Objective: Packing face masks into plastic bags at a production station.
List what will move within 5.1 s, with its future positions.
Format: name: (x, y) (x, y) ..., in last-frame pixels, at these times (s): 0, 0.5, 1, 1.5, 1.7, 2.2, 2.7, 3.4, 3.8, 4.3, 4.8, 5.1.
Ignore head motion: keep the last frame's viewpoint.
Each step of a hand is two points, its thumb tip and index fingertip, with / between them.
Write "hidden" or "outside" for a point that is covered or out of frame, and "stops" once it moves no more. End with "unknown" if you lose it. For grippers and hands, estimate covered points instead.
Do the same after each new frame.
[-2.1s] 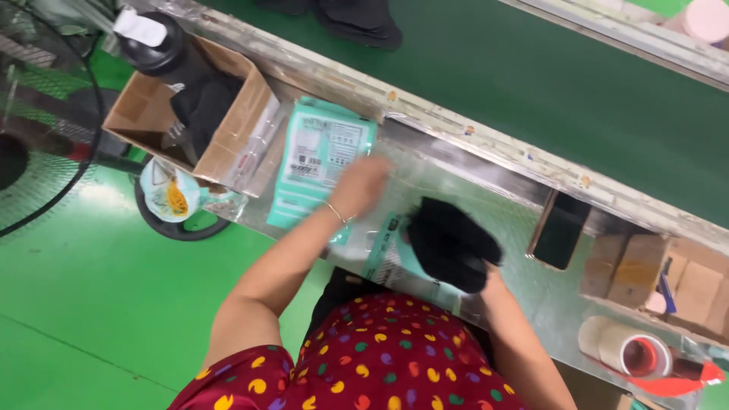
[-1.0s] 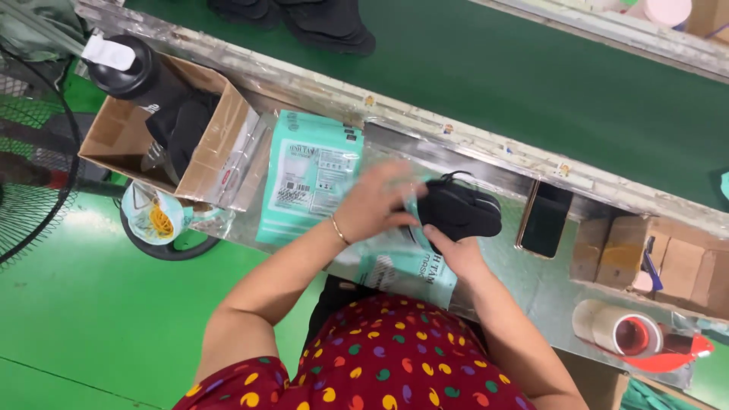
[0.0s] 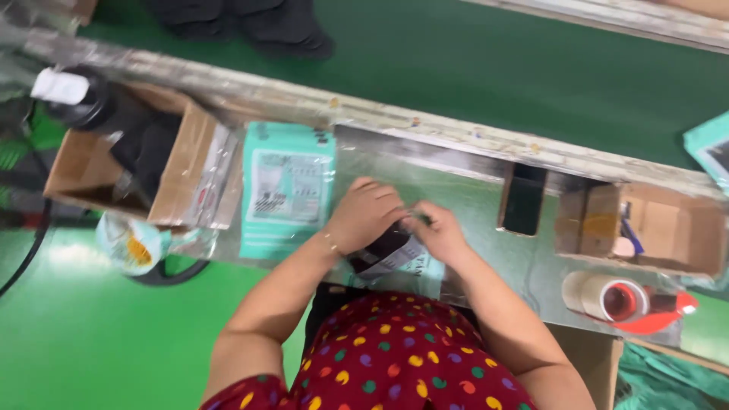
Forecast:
stack of black face masks: (382, 245) (389, 235) outside hidden hidden hidden hidden hidden hidden hidden hidden hidden
teal plastic mask bag: (384, 245) (392, 234) outside hidden hidden hidden hidden hidden hidden hidden hidden hidden
stack of black face masks: (282, 25) (282, 25) (282, 25) (282, 25) (267, 3) (428, 187) (415, 213) (403, 197) (406, 226) (416, 214) (438, 196) (420, 205)
teal plastic mask bag: (288, 182) (288, 182) (288, 182) (288, 182) (288, 182) (288, 182) (288, 182) (288, 182) (288, 182) (279, 181) (363, 182) (361, 229)
left hand: (403, 218)/(398, 212) (396, 205)/(390, 199) (374, 197)/(372, 174) (321, 85)/(286, 36) (307, 57)/(267, 1) (387, 188)/(409, 164) (392, 88)/(382, 65) (385, 237)/(381, 168) (388, 214)/(386, 169) (294, 152)/(283, 148) (369, 221)/(378, 217) (380, 197)/(375, 183)
right hand: (408, 220)/(407, 215) (410, 221)/(422, 219) (699, 158)/(716, 147) (392, 245)/(391, 228) (398, 243)/(397, 227) (432, 187)/(435, 154) (425, 237)/(429, 216) (405, 231)/(444, 178) (403, 236)/(427, 186) (414, 228)/(408, 210) (414, 210)/(418, 203) (407, 223)/(407, 204)

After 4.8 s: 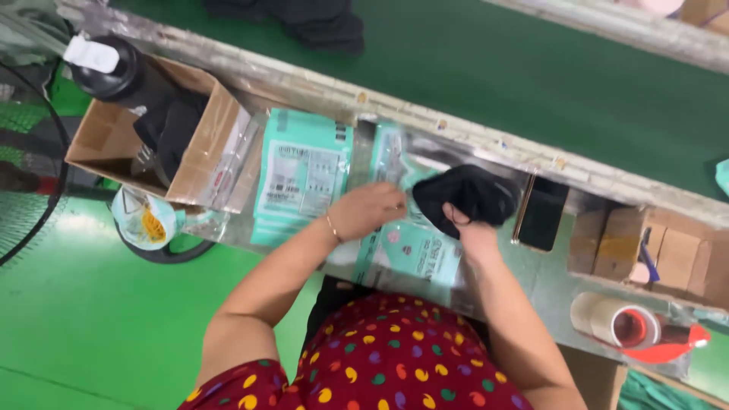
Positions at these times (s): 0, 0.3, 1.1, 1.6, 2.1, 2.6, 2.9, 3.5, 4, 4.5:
stack of black face masks: (465, 198) (445, 206) (393, 222) (415, 242) (571, 149) outside hidden hidden hidden hidden
teal plastic mask bag: (396, 177) (392, 226) (394, 221) (421, 239) (585, 157) outside hidden hidden hidden hidden
stack of black face masks: (319, 20) (319, 20) (319, 20) (319, 20) (319, 20) (319, 20) (319, 20) (446, 193) (422, 231) (446, 214)
left hand: (391, 217)/(401, 213) (407, 193)/(404, 178) (414, 185)/(412, 184) (428, 217)/(420, 209) (402, 185)/(403, 173) (398, 188)/(399, 181) (349, 69)/(324, 31) (417, 202)/(446, 178) (406, 230)/(415, 190) (321, 142)/(311, 137)
right hand: (436, 210)/(440, 204) (428, 223)/(431, 203) (425, 243)/(420, 236) (436, 223)/(439, 219) (603, 204)/(602, 203) (459, 217)/(459, 206) (425, 234)/(425, 227) (447, 197)/(459, 162) (418, 242)/(432, 201) (434, 226)/(433, 210)

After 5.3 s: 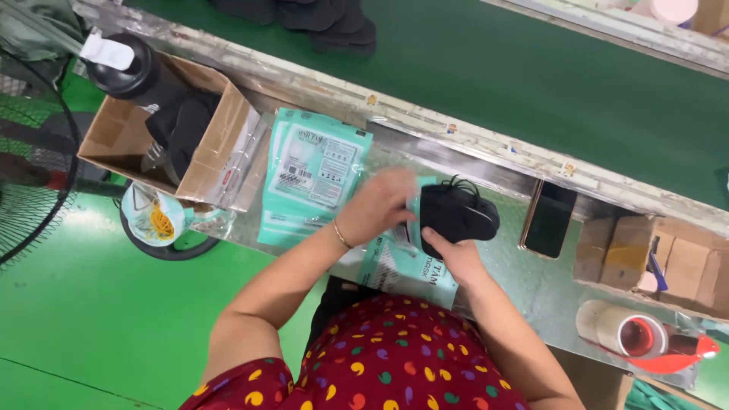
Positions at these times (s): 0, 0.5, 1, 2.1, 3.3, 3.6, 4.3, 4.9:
stack of black face masks: (456, 213) (398, 248) (406, 253) outside hidden hidden hidden hidden
teal plastic mask bag: (393, 216) (393, 246) (409, 250) outside hidden hidden hidden hidden
stack of black face masks: (328, 23) (328, 23) (328, 23) (328, 23) (450, 209) (436, 211) (441, 230) (434, 227)
left hand: (406, 215)/(411, 202) (423, 217)/(421, 216) (433, 227)/(426, 220) (404, 204)/(405, 191) (410, 219)/(428, 210) (411, 236)/(416, 177) (354, 152)/(359, 136) (333, 139)/(329, 129)
right hand: (425, 233)/(427, 217) (415, 257)/(410, 251) (436, 232)/(438, 227) (593, 208)/(593, 205) (450, 218)/(456, 180) (433, 236)/(452, 201) (428, 241)/(427, 217) (435, 242)/(433, 224)

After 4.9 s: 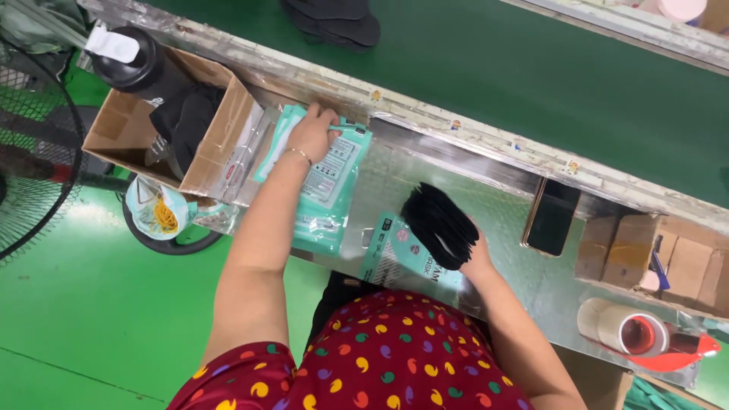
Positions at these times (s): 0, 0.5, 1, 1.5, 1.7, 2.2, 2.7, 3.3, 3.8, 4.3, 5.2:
stack of black face masks: (441, 224) (448, 219) (454, 224) (464, 217) (480, 193) (461, 206) (418, 216) (430, 241) outside outside hidden
teal plastic mask bag: (322, 163) (323, 161) (322, 162) (357, 163) (401, 164) (414, 208) (413, 208) (430, 237) outside outside hidden
stack of black face masks: (333, 20) (333, 20) (333, 20) (333, 20) (333, 20) (333, 20) (333, 20) (333, 20) (333, 20) (333, 20) (461, 207)
left hand: (338, 136)/(335, 125) (339, 136)/(336, 126) (338, 137)/(336, 125) (382, 169)/(384, 160) (404, 206)/(421, 199) (422, 177)/(417, 174) (433, 182)/(427, 176) (438, 217)/(432, 201) (426, 190)/(430, 174) (402, 152)/(400, 131) (418, 213)/(438, 188)
right hand: (440, 240)/(439, 222) (440, 239)/(440, 218) (444, 234)/(446, 214) (442, 237)/(448, 218) (453, 213)/(455, 206) (459, 220)/(456, 206) (443, 233)/(438, 223) (448, 225)/(451, 222) outside (439, 227)/(439, 219) (452, 214)/(469, 181)

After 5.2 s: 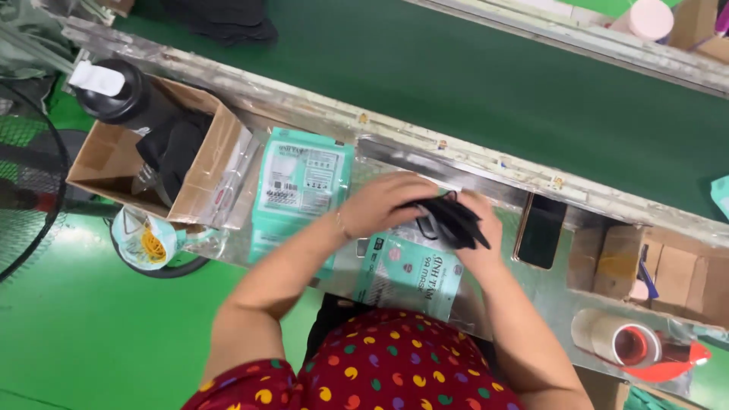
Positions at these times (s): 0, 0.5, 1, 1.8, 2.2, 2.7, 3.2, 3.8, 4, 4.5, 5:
stack of black face masks: (451, 219) (422, 242) (430, 241) (445, 217) (412, 224) (401, 235) (401, 254) outside outside hidden hidden
teal plastic mask bag: (302, 180) (302, 180) (308, 185) (369, 208) (377, 239) (403, 230) (402, 251) outside outside hidden hidden
stack of black face masks: (222, 19) (222, 19) (222, 19) (222, 19) (222, 19) (222, 19) (222, 19) (222, 19) (222, 19) (222, 19) (361, 74)
left hand: (409, 226)/(428, 201) (399, 231)/(407, 192) (318, 150)/(311, 142) (397, 236)/(411, 226) (403, 207)/(400, 207) (414, 204)/(405, 198) (417, 231)/(409, 222) (396, 207)/(399, 193) (403, 219)/(406, 205) (366, 96)/(343, 33) (358, 97)/(370, 84)
right hand: (442, 226)/(457, 193) (424, 251)/(431, 221) (435, 241)/(435, 225) (420, 237)/(421, 225) (414, 253)/(412, 239) (423, 245)/(422, 230) (425, 243)/(428, 234) outside (707, 215)/(696, 211) (411, 246)/(413, 231) (425, 228)/(439, 206)

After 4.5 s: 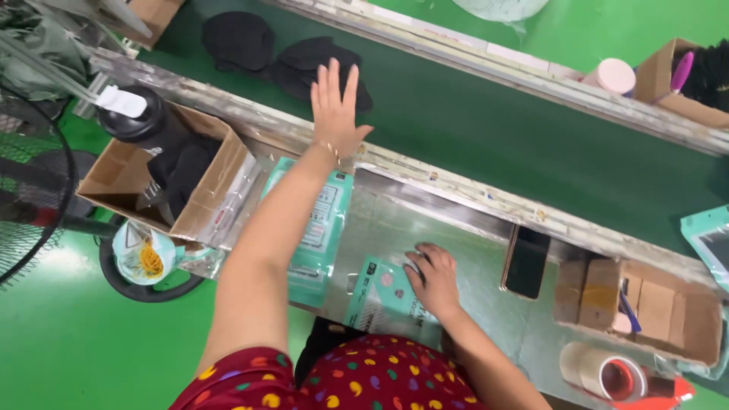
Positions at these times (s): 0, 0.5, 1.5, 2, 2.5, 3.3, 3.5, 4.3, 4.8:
stack of black face masks: (319, 71) (366, 107) (433, 254) (427, 252) (428, 253) (443, 256) (439, 265) (432, 251) (390, 263)
teal plastic mask bag: (317, 214) (317, 214) (317, 214) (317, 214) (317, 214) (312, 209) (313, 200) (388, 255) (396, 258)
left hand: (369, 126)/(353, 69) (362, 126)/(373, 115) (410, 266)/(414, 208) (414, 276)/(418, 207) (405, 279)/(411, 208) (324, 176)/(317, 168) (340, 187)/(331, 181) (399, 225)/(394, 222) (416, 231)/(409, 223)
right hand: (406, 270)/(409, 255) (421, 252)/(435, 231) (417, 273)/(434, 234) (423, 277)/(480, 228) (428, 278)/(424, 259) (433, 279)/(432, 256) (435, 273)/(435, 251) (427, 265)/(426, 251) (415, 282)/(416, 271)

